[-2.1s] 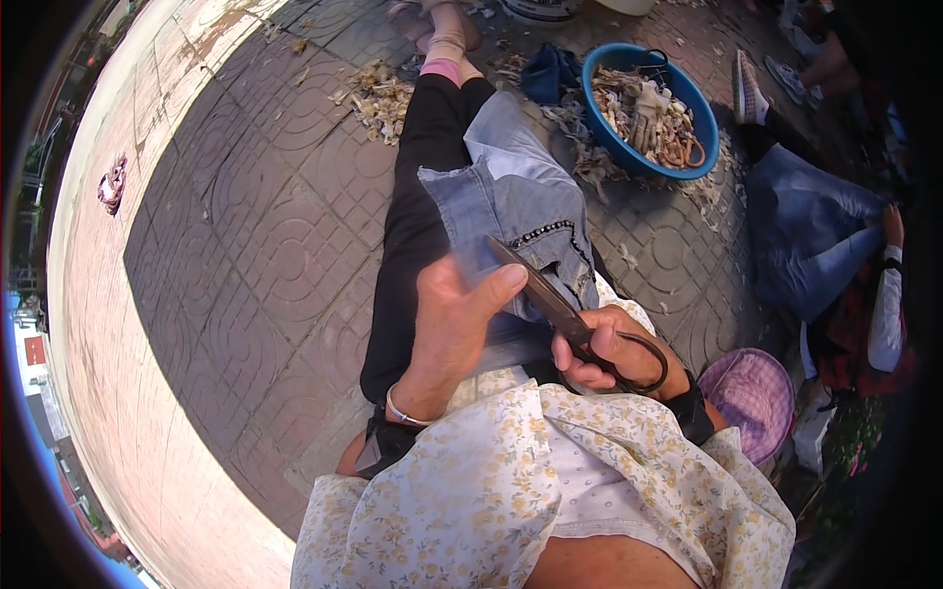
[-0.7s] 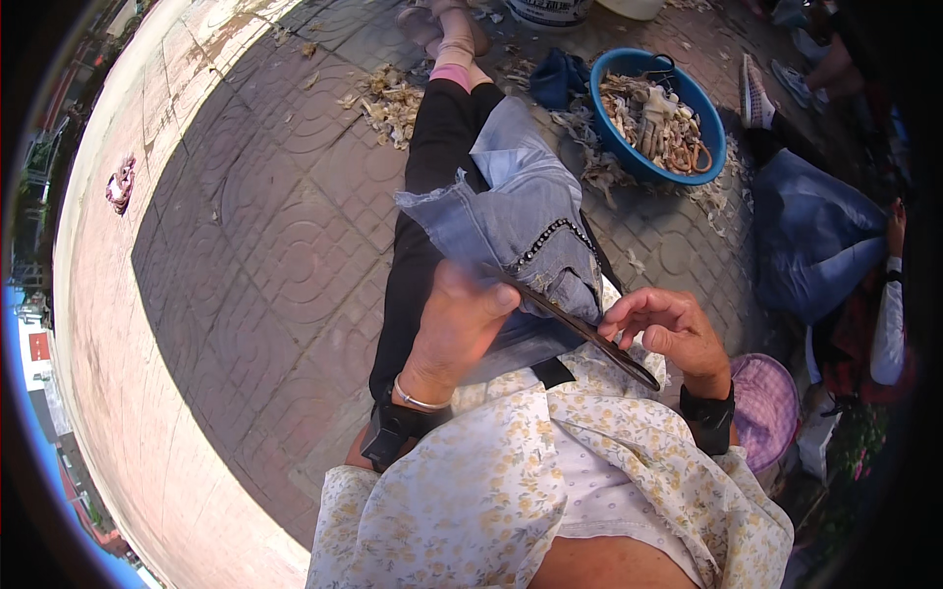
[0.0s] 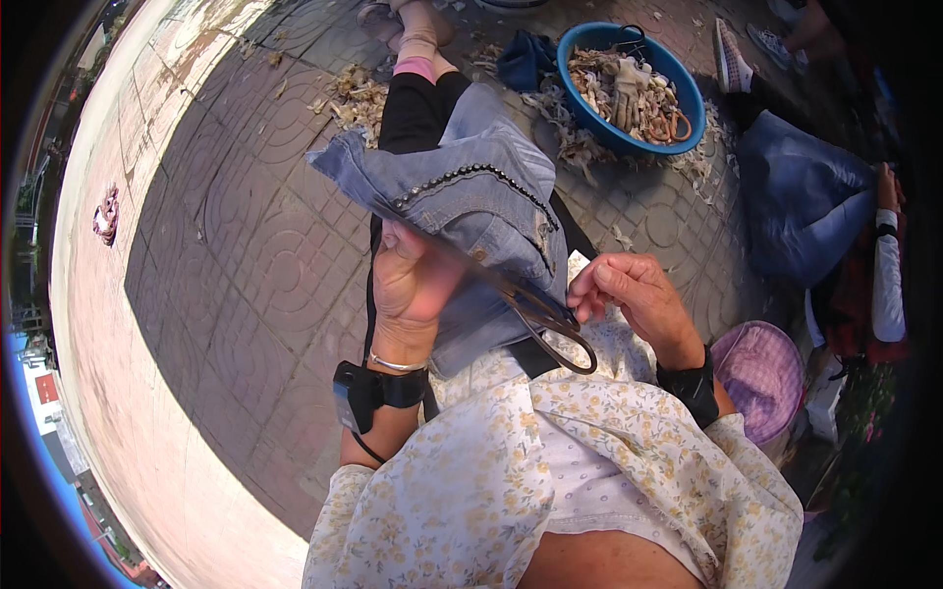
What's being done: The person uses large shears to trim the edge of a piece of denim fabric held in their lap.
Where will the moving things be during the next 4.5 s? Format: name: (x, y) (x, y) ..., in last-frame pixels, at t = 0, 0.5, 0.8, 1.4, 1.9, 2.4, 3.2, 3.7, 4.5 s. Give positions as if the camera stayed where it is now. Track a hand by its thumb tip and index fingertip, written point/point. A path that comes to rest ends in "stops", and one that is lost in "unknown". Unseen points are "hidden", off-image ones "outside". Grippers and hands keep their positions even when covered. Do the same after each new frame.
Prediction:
large black shears: (501, 283) (494, 278) (500, 261) (502, 268) (512, 272) (570, 260) (570, 301) (560, 317) (564, 317)
beaded blue denim piece: (469, 214) (481, 209) (483, 197) (487, 199) (492, 190) (480, 202) (459, 226) stops
left hand: (396, 229)/(413, 176) (395, 219)/(434, 176) (399, 199)/(438, 168) (443, 185)/(462, 173) (457, 189)/(479, 183) (463, 216)/(473, 211) (443, 253)/(440, 229) (451, 252)/(452, 231) (450, 265)/(417, 273)
right hand: (599, 270)/(581, 293) (549, 335)/(540, 314) (551, 328)/(553, 296) (592, 280)/(568, 303) (535, 319)/(516, 280) (606, 275)/(558, 277) (608, 329)/(554, 330) (604, 337)/(549, 345) (608, 328)/(557, 351)

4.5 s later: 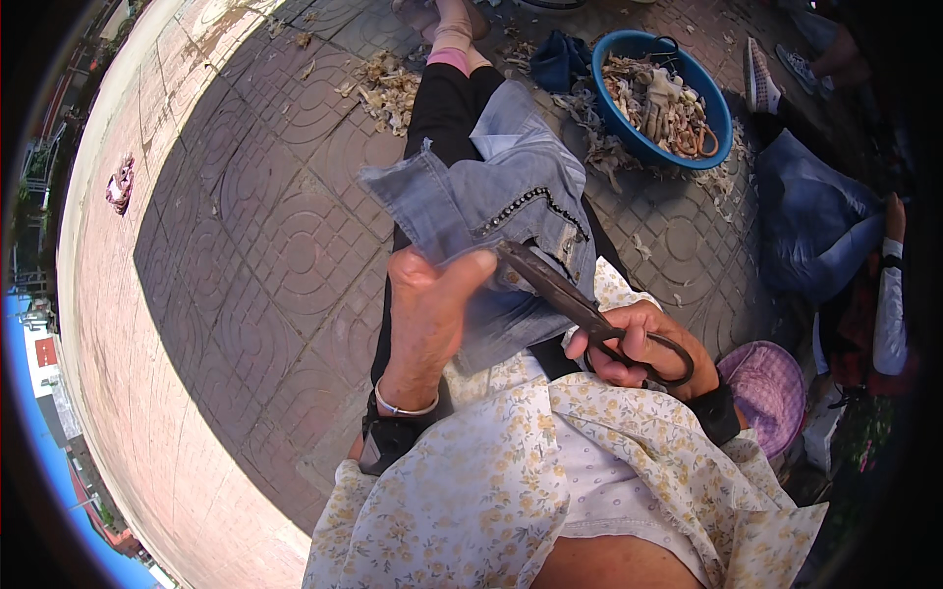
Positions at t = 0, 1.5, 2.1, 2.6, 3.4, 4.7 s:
left hand: (483, 260)/(449, 264) (470, 250)/(466, 229) (477, 251)/(473, 234) (486, 255)/(492, 235) (489, 260)/(474, 253) (485, 264)/(475, 255)
right hand: (635, 335)/(581, 355) (637, 348)/(575, 358) (629, 344)/(578, 363) (624, 340)/(576, 361) (603, 352)/(577, 358) (648, 346)/(589, 372)

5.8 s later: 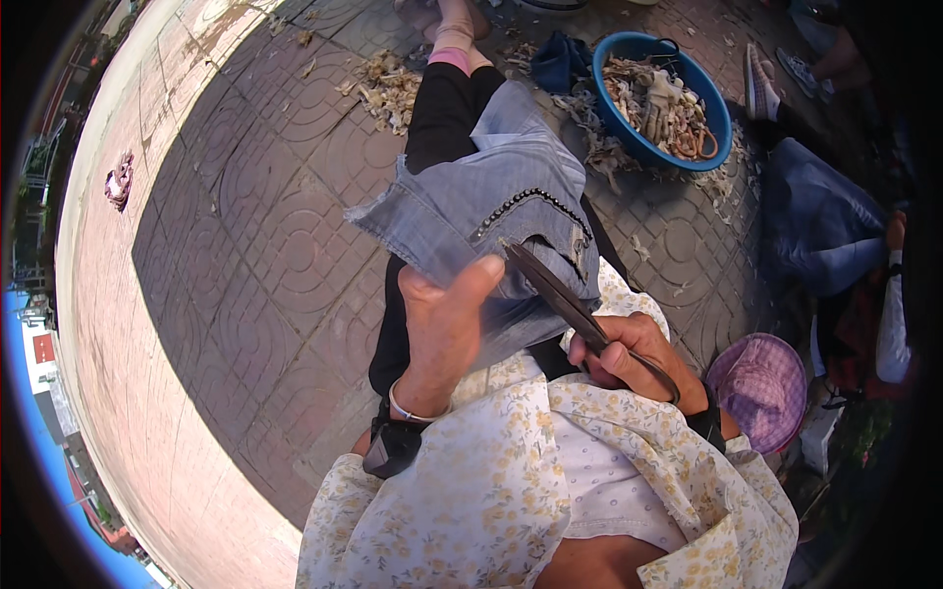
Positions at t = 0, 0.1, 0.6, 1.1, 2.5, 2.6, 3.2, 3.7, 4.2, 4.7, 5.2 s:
large black shears: (588, 328) (586, 335) (596, 316) (591, 328) (587, 333) (586, 332) (607, 311) (589, 335) (585, 338) (588, 335) (581, 331)
left hand: (491, 271)/(475, 228) (495, 282)/(484, 237) (474, 260)/(467, 219) (479, 261)/(468, 230) (469, 267)/(467, 221) (474, 265)/(470, 223) (463, 272)/(461, 212) (459, 275)/(455, 220) (457, 276)/(453, 219) (462, 274)/(454, 222) (467, 275)/(460, 230)
right hand: (605, 354)/(583, 364) (599, 358)/(582, 367) (635, 334)/(586, 355) (624, 342)/(587, 367) (614, 348)/(582, 373) (610, 349)/(581, 371) (662, 333)/(591, 350) (639, 348)/(582, 378) (631, 349)/(577, 379) (628, 342)/(581, 378) (603, 354)/(577, 370)

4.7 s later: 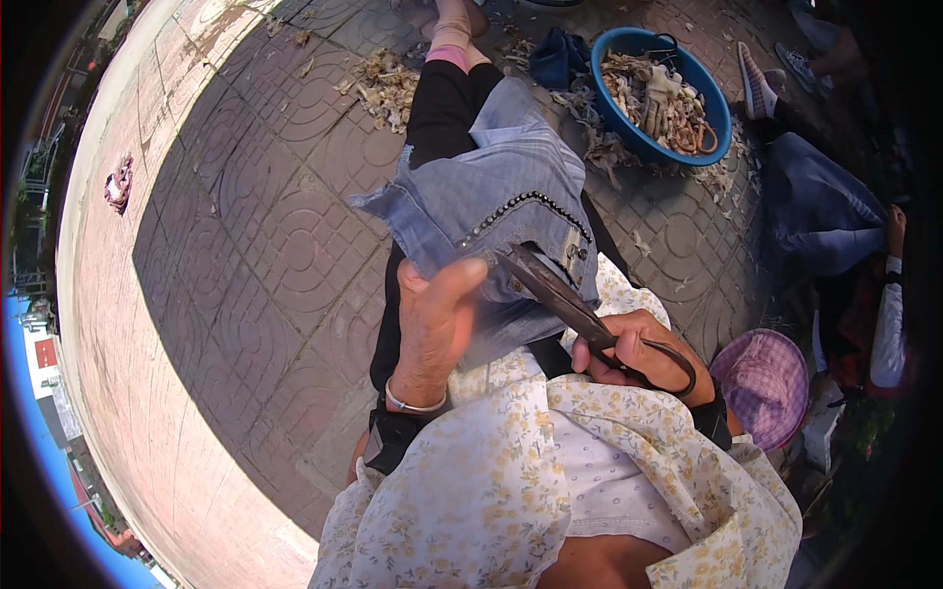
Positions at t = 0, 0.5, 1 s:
right hand: (634, 334)/(587, 372) (609, 347)/(583, 364) (598, 351)/(585, 358)

